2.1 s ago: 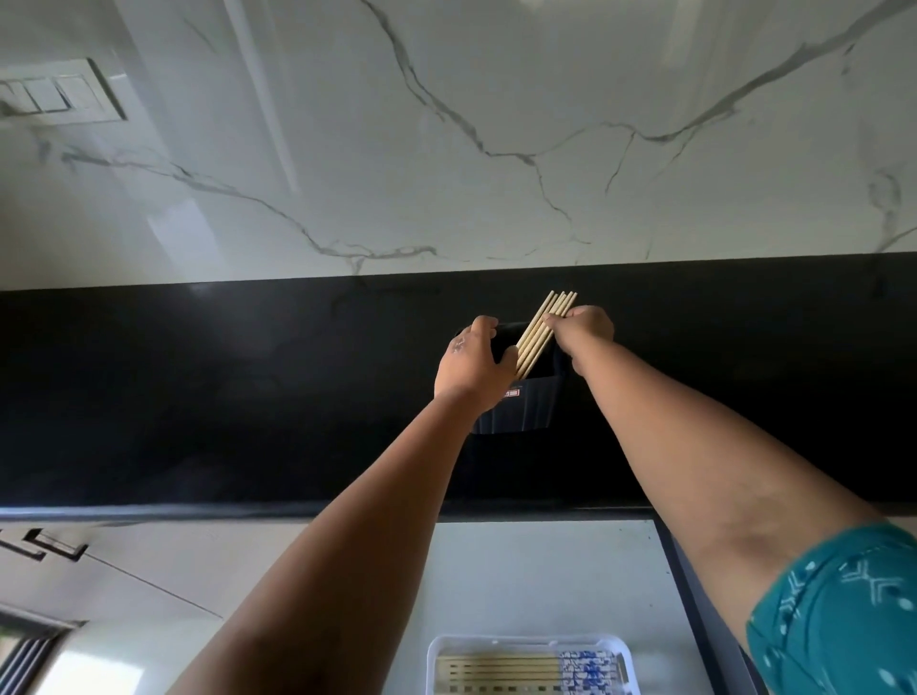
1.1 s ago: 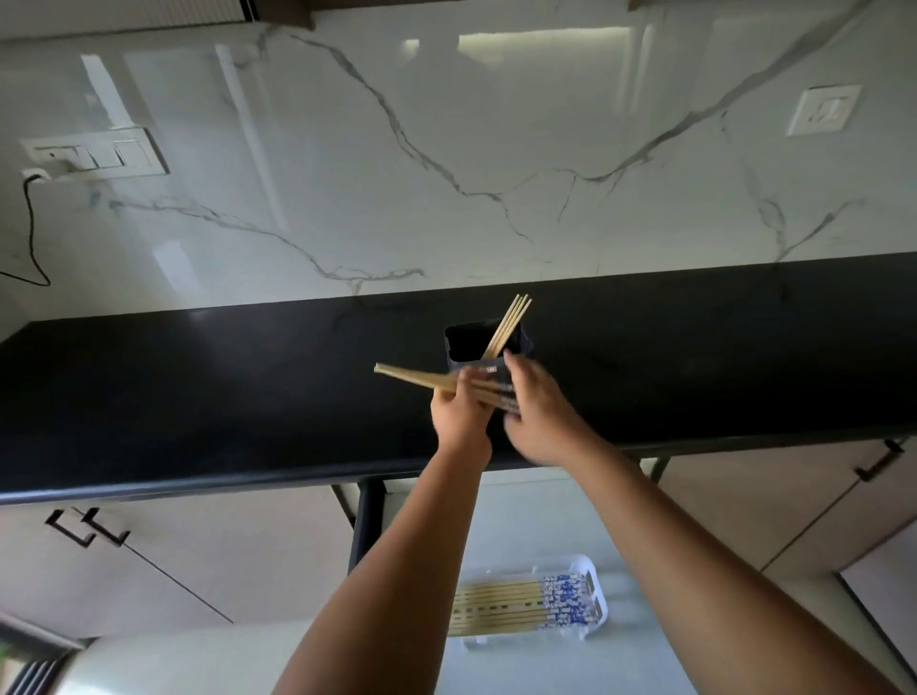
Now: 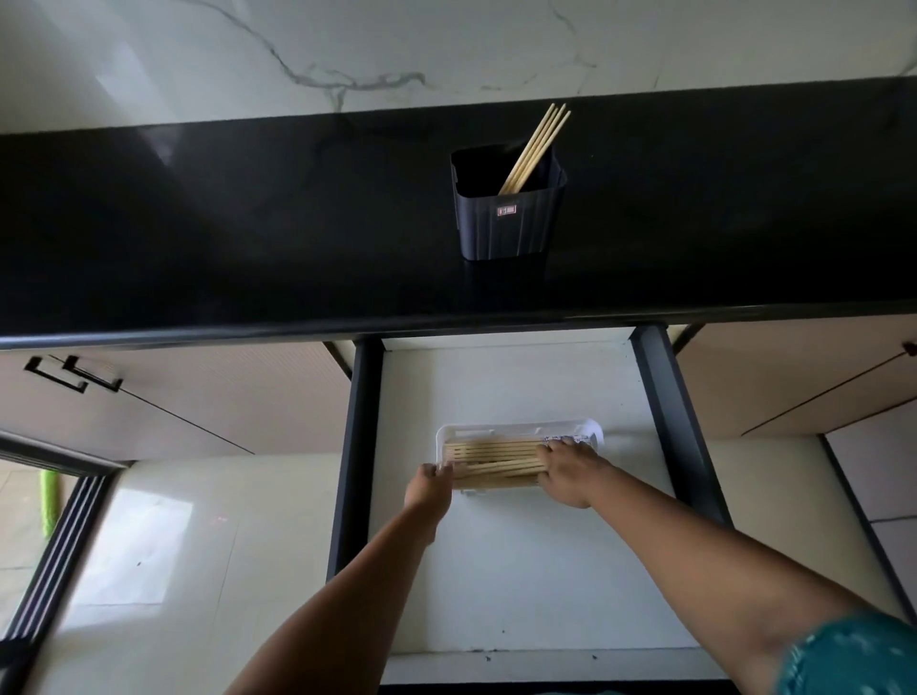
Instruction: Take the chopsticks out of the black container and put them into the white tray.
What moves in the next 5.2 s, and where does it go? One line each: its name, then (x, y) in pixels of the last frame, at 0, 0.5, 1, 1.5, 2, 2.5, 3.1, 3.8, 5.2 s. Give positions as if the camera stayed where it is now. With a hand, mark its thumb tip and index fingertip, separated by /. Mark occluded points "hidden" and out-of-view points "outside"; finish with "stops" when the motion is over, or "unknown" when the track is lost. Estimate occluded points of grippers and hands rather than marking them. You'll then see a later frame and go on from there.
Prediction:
second bunch of wooden chopsticks: (526, 163) (526, 163) (526, 163) (526, 163) (526, 163) (526, 163) (526, 163) (530, 158) (533, 91)
left hand: (443, 461)/(444, 474) (445, 455)/(444, 478) (437, 448)/(445, 468) (442, 445)/(443, 468) (440, 446)/(426, 456) (512, 488)/(478, 457) (515, 423)/(493, 413) (512, 146)/(493, 134) (536, 131)/(491, 92)
right hand: (543, 470)/(546, 458) (550, 467)/(548, 457) (631, 443)/(609, 451) (619, 431)/(596, 459) (604, 435)/(610, 433) (536, 470)/(557, 449) (537, 413)/(543, 402) (539, 143)/(548, 140) (539, 21)/(542, 50)

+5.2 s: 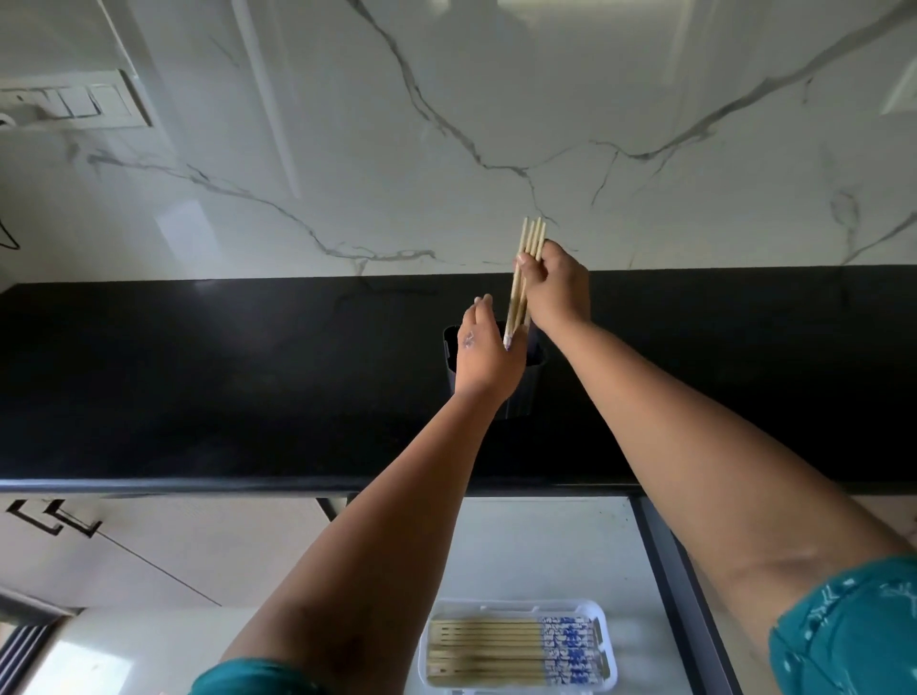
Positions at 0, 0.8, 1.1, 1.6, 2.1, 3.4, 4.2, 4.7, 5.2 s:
second bunch of wooden chopsticks: (523, 282) (471, 496) (471, 551) (496, 546) (492, 578) (506, 646) (504, 648) hidden hidden
left hand: (522, 328)/(485, 294) (486, 525)/(495, 512) (510, 599)/(532, 582) (557, 589)/(583, 584) (568, 612)/(581, 599) (411, 609)/(395, 608) (428, 635)/(427, 634) (507, 675)/(474, 630) outside/(460, 631)
right hand: (522, 251)/(526, 268) (598, 520)/(550, 531) (608, 557)/(555, 557) (612, 538)/(591, 536) (583, 641)/(577, 589) (587, 654)/(570, 632) (520, 654)/(542, 628) (514, 679)/(538, 646) (513, 692)/(543, 640)

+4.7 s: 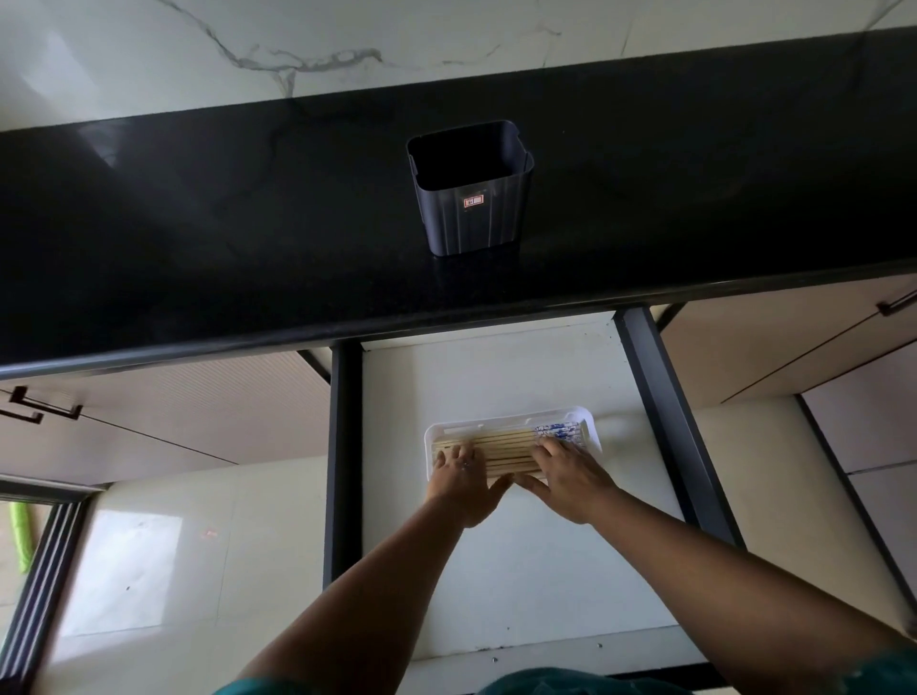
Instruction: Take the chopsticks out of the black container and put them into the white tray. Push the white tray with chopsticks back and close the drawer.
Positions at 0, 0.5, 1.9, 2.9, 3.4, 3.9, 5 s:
kitchen drawer with dark sides: (521, 490) (521, 490) (521, 490) (521, 490) (521, 490) (529, 543) (498, 357)
left hand: (508, 473)/(474, 445) (495, 493)/(461, 447) (421, 443)/(434, 469) (428, 457)/(432, 474) (480, 551)/(451, 519) outside (452, 441)/(425, 380)
right hand: (515, 473)/(532, 449) (514, 483)/(537, 444) (616, 419)/(593, 458) (595, 455)/(590, 456) (598, 529)/(616, 491) outside/(608, 686) (547, 420)/(555, 360)

